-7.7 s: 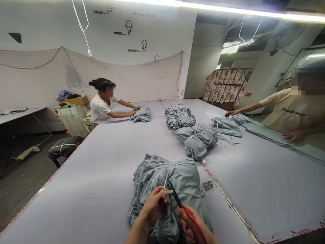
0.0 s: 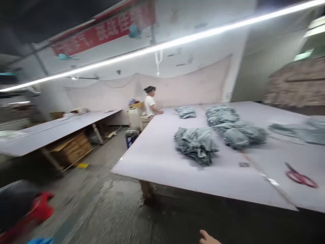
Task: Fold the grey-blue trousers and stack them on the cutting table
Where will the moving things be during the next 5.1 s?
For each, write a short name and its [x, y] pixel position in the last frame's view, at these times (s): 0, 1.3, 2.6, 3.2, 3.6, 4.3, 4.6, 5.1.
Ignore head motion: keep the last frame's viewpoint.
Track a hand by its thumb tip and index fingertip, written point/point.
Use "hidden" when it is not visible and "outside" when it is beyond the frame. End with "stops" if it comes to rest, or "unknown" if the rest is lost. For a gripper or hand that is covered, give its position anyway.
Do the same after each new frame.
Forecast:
bundle of grey-blue trousers: [196, 144] [199, 139] [207, 139] [201, 139] stops
grey-blue trousers: hidden hidden hidden [207, 137] [206, 137] [207, 141] [207, 141] [201, 150]

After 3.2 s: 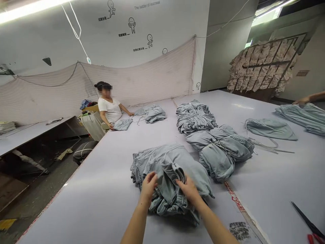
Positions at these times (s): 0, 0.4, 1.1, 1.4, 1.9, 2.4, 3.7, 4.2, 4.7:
grey-blue trousers: [175, 173] [174, 173] [176, 176] [175, 178] [159, 237] outside outside outside outside
left hand: [158, 174]/[156, 173] [156, 172]/[155, 171] [157, 177]/[155, 171] [155, 176]/[154, 172] [124, 217]/[128, 200] outside outside unknown
right hand: [177, 179]/[177, 172] [157, 183]/[158, 170] [186, 159]/[191, 157] [188, 159]/[190, 160] [191, 208]/[188, 199] outside outside outside [198, 231]/[200, 217]

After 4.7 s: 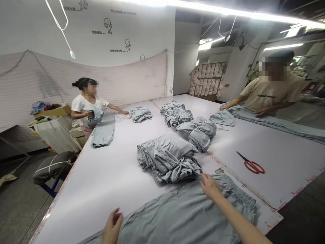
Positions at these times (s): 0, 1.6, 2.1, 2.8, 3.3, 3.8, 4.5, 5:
grey-blue trousers: [168, 149] [166, 149] [169, 155] [170, 155] [173, 180] [170, 193] [172, 238] [165, 235]
left hand: [122, 213]/[119, 210] [151, 153]/[149, 153] [154, 161]/[148, 162] [155, 164]/[152, 169] [148, 175]/[152, 174] [137, 186]/[140, 180] [146, 233]/[143, 232] unknown
right hand: [203, 181]/[201, 175] [189, 146]/[190, 147] [190, 156]/[191, 157] [181, 145]/[180, 144] [198, 166]/[195, 166] [215, 195]/[211, 192] outside outside

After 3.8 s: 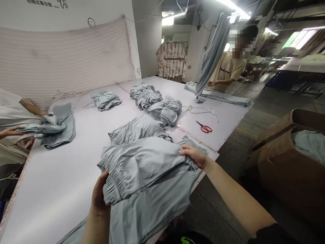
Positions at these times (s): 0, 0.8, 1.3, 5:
grey-blue trousers: [145, 166] [159, 198] [151, 200] [118, 230]
left hand: [110, 172]/[114, 165] [129, 205]/[126, 207] unknown
right hand: [178, 155]/[176, 153] [182, 196]/[183, 194] [179, 200]/[178, 201] [166, 213]/[161, 211]

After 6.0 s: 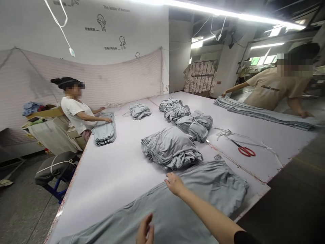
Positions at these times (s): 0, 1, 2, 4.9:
grey-blue trousers: [170, 142] [169, 141] [169, 140] [168, 227]
left hand: [154, 220]/[154, 213] [153, 153]/[151, 156] [156, 147]/[155, 149] unknown
right hand: [167, 180]/[166, 178] [171, 155]/[169, 156] [164, 148]/[168, 150] [234, 177]/[231, 174]

